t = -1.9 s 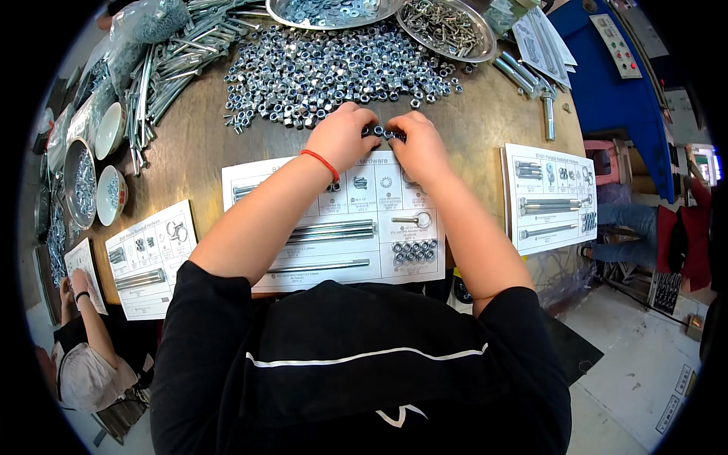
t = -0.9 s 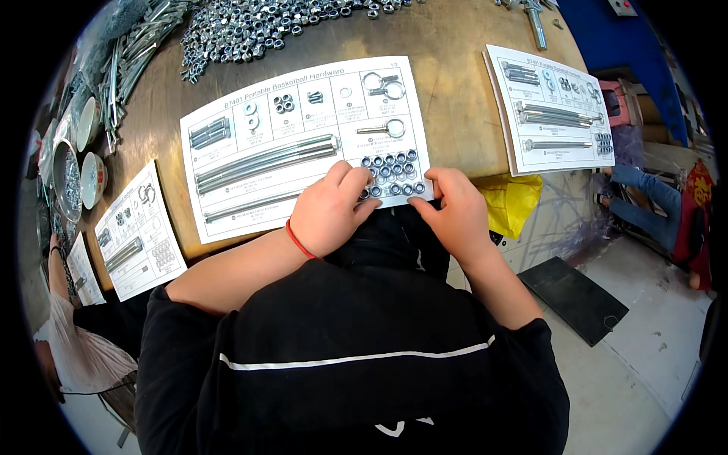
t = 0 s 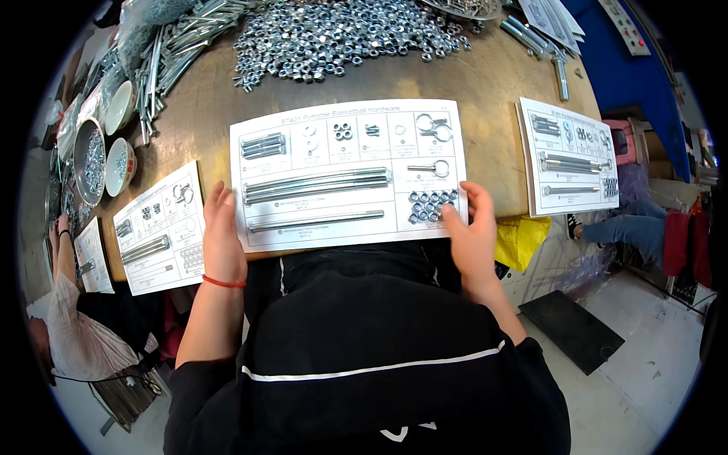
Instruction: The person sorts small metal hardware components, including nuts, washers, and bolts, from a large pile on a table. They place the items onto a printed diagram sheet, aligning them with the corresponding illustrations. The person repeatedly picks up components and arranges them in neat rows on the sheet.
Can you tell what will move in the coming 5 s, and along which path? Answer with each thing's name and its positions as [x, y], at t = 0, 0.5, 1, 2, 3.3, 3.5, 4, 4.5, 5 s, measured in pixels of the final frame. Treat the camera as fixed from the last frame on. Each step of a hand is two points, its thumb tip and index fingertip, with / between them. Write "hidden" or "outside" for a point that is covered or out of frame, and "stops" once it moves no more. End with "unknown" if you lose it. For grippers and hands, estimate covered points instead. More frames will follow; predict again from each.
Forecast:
printed hardware diagram card: [349, 174] [370, 175] [536, 165] [569, 170] [573, 151] stops
printed hardware diagram card: [159, 230] [159, 230] [159, 230] [159, 230] [159, 230] [159, 230] [159, 230] [182, 232] [271, 185]
left hand: [223, 200]/[222, 187] [211, 179]/[245, 161] [423, 108]/[457, 120] [516, 145]/[524, 147] [468, 170]/[483, 155] [470, 172]/[480, 157] [164, 229]/[143, 224] [138, 280]/[145, 279] [200, 254]/[200, 260]
right hand: [445, 208]/[462, 186] [501, 200]/[508, 183] [611, 200]/[614, 196] [621, 184]/[622, 183] [568, 142]/[573, 140] [571, 140]/[577, 134] [377, 140]/[365, 115] [221, 171]/[219, 144] [376, 110]/[381, 92]

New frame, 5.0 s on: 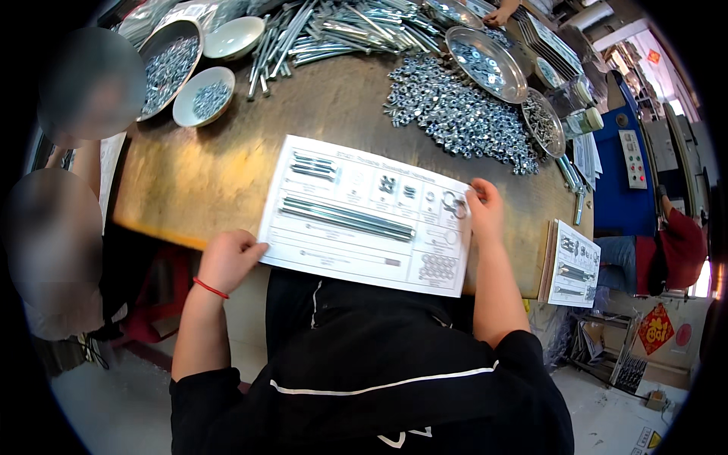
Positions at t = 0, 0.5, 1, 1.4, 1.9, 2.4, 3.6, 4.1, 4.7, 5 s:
printed hardware diagram card: [370, 216] [439, 219] [424, 229] [439, 223] [439, 223] [439, 223] [439, 223] [439, 223] [439, 240] [442, 238]
long steel bolt: hidden hidden [279, 45] [423, 217] [432, 248] [431, 258] stops
steel pin with ring: hidden hidden hidden hidden hidden hidden [500, 241] [503, 238] [496, 257] [496, 257]
left hand: [262, 247]/[254, 253] [352, 239]/[333, 240] [266, 86]/[258, 91] [351, 221]/[359, 213] [354, 242]/[354, 230] [323, 203]/[319, 196] [321, 195]/[315, 190] [333, 198]/[320, 178] [366, 215]/[354, 188] [453, 184]/[451, 161]
right hand: [466, 193]/[472, 181] [519, 204]/[521, 197] [524, 206]/[522, 205] [510, 233]/[509, 229] [461, 264]/[463, 259] [539, 162]/[540, 163] [492, 246]/[496, 241] [500, 241]/[508, 232] [495, 276]/[504, 265] [505, 211]/[513, 201]

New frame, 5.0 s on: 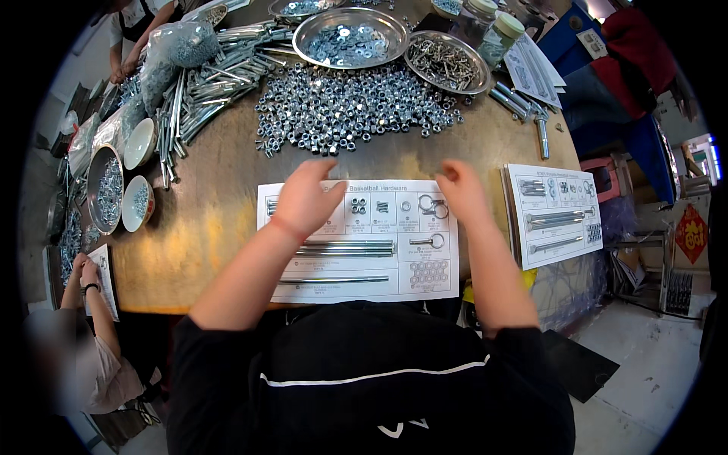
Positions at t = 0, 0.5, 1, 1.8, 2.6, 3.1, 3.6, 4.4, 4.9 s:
bunch of steel lock nuts: hidden [379, 149] [380, 153] [384, 148] [420, 220] [430, 261] stops
bunch of steel lock nuts: hidden hidden hidden hidden hidden hidden [412, 136] [416, 145] [423, 155]
left hand: [340, 185]/[332, 163] [359, 162]/[347, 146] [362, 166]/[355, 151] [372, 162]/[363, 154] [405, 237]/[402, 225] [414, 254]/[410, 231] [404, 148]/[397, 138] [405, 153]/[395, 152] [410, 170]/[404, 161]
right hand: [436, 178]/[445, 162] [405, 145]/[413, 148] [395, 158]/[398, 148] [402, 138]/[406, 133] [428, 221]/[426, 211] [446, 246]/[446, 228] [418, 145]/[422, 127] [423, 149]/[426, 140] [437, 162]/[436, 151]

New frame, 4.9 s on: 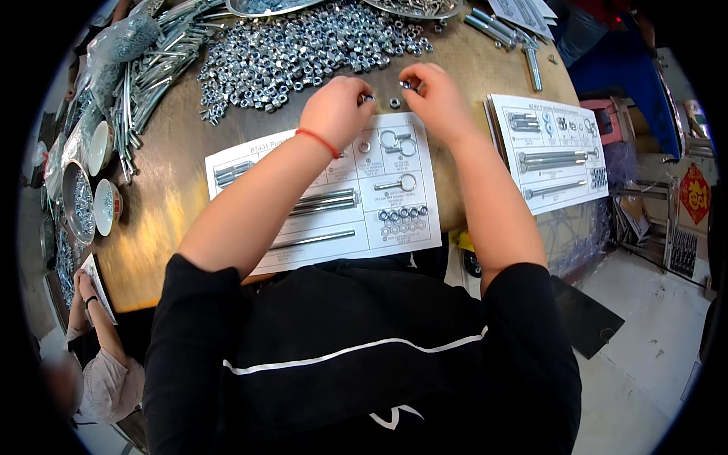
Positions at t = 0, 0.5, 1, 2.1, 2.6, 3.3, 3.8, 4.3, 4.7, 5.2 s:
bunch of steel lock nuts: [387, 91] [410, 224] [404, 223] [404, 223] [404, 223] [404, 223] [404, 223] [406, 221] [400, 223] [391, 222]
bunch of steel lock nuts: hidden hidden hidden [365, 71] [364, 74] [399, 239] [408, 227] stops
left hand: [374, 109]/[366, 100] [395, 233]/[397, 215] [371, 135]/[359, 104] [354, 89]/[349, 76] [349, 78]/[346, 76] [381, 243]/[384, 230] [393, 241]/[393, 222] [395, 238]/[398, 206] [383, 246]/[382, 203] [218, 202]/[209, 198]
right hand: [406, 97]/[404, 85] [421, 230]/[419, 214] [427, 147]/[425, 122] [375, 77]/[372, 62] [377, 84]/[375, 74] [420, 243]/[418, 233] [414, 238]/[428, 222] [419, 234]/[416, 206] [422, 233]/[421, 200] [352, 38]/[351, 12]

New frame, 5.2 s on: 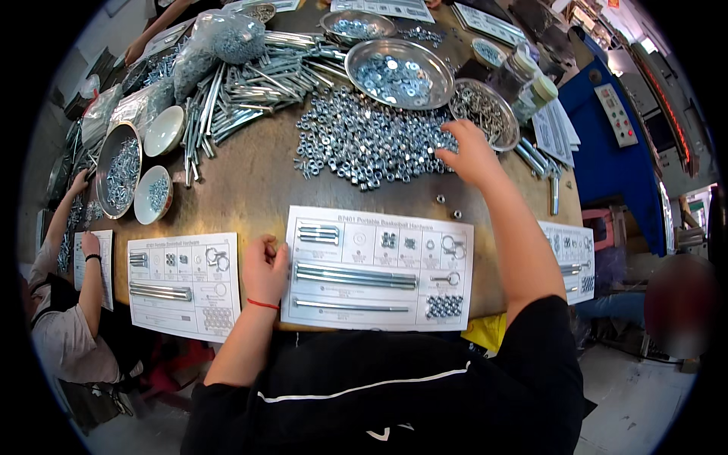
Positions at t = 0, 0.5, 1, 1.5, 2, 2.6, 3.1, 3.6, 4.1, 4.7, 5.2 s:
stack of flat washers: hidden hidden hidden hidden hidden [329, 251] [348, 270] [372, 312] [357, 304] [342, 286] [364, 312]
small stack of flat washers: hidden hidden hidden hidden hidden hidden hidden hidden [368, 302] [365, 231] [365, 231]
left hand: [284, 248]/[274, 240] [283, 254]/[278, 251] [284, 253]/[279, 251] [284, 253]/[281, 253] [282, 252]/[280, 254] [312, 211]/[346, 206] [330, 238]/[365, 236] [373, 321]/[384, 309] [356, 312]/[369, 304] [346, 295]/[355, 287] [366, 327]/[371, 312]
right hand: [440, 151]/[444, 126] [379, 97]/[395, 93] [387, 94]/[391, 88] [391, 106]/[390, 94] [390, 104]/[391, 94] [336, 259]/[322, 244] [357, 277]/[353, 265] [383, 318]/[374, 302] [368, 310]/[361, 289] [363, 279]/[363, 269] [373, 320]/[362, 304]

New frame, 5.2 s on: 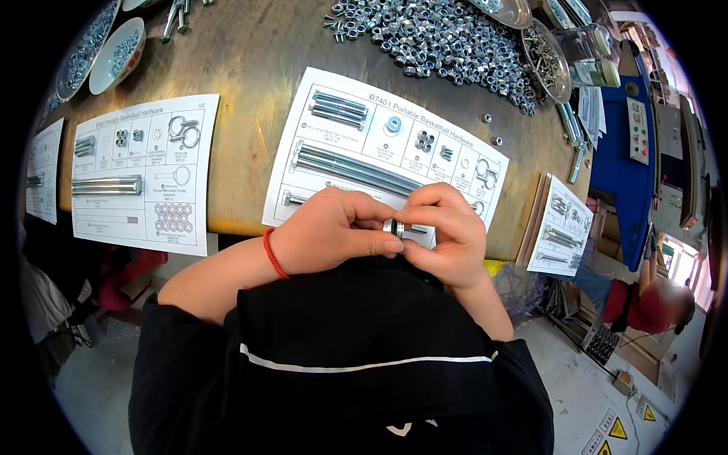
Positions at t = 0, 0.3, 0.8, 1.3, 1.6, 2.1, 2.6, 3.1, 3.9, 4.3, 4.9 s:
printed hardware diagram card: [386, 166] [386, 166] [386, 166] [395, 175] [398, 178] [439, 195] [545, 230] [555, 230] [590, 221] stops
printed hardware diagram card: [141, 174] [141, 174] [141, 174] [141, 174] [141, 174] [141, 174] [141, 174] [141, 174] [196, 178] [212, 177] [371, 164]
stack of flat washers: [388, 226] [363, 214] [307, 180] [266, 190] hidden hidden hidden hidden hidden hidden hidden
small stack of flat washers: [399, 230] [403, 157] [391, 137] [391, 137] [391, 137] [391, 137] [391, 137] [391, 137] hidden hidden hidden
left hand: [391, 248]/[394, 228] [372, 229]/[377, 220] [311, 189]/[322, 182] [278, 199]/[275, 156] [269, 157]/[274, 156] [294, 146]/[290, 152] [505, 210]/[502, 206] [531, 220]/[522, 218] [97, 242]/[100, 250] [86, 256]/[91, 255] [233, 215]/[228, 220]
right hand: [401, 240]/[397, 216] [399, 168]/[407, 157] [390, 188]/[400, 161] [468, 226]/[490, 207] [485, 238]/[490, 222] [517, 242]/[521, 229] [581, 260]/[578, 257] [588, 250]/[586, 250] [455, 144]/[443, 114] [344, 129]/[340, 94] [471, 144]/[480, 133]

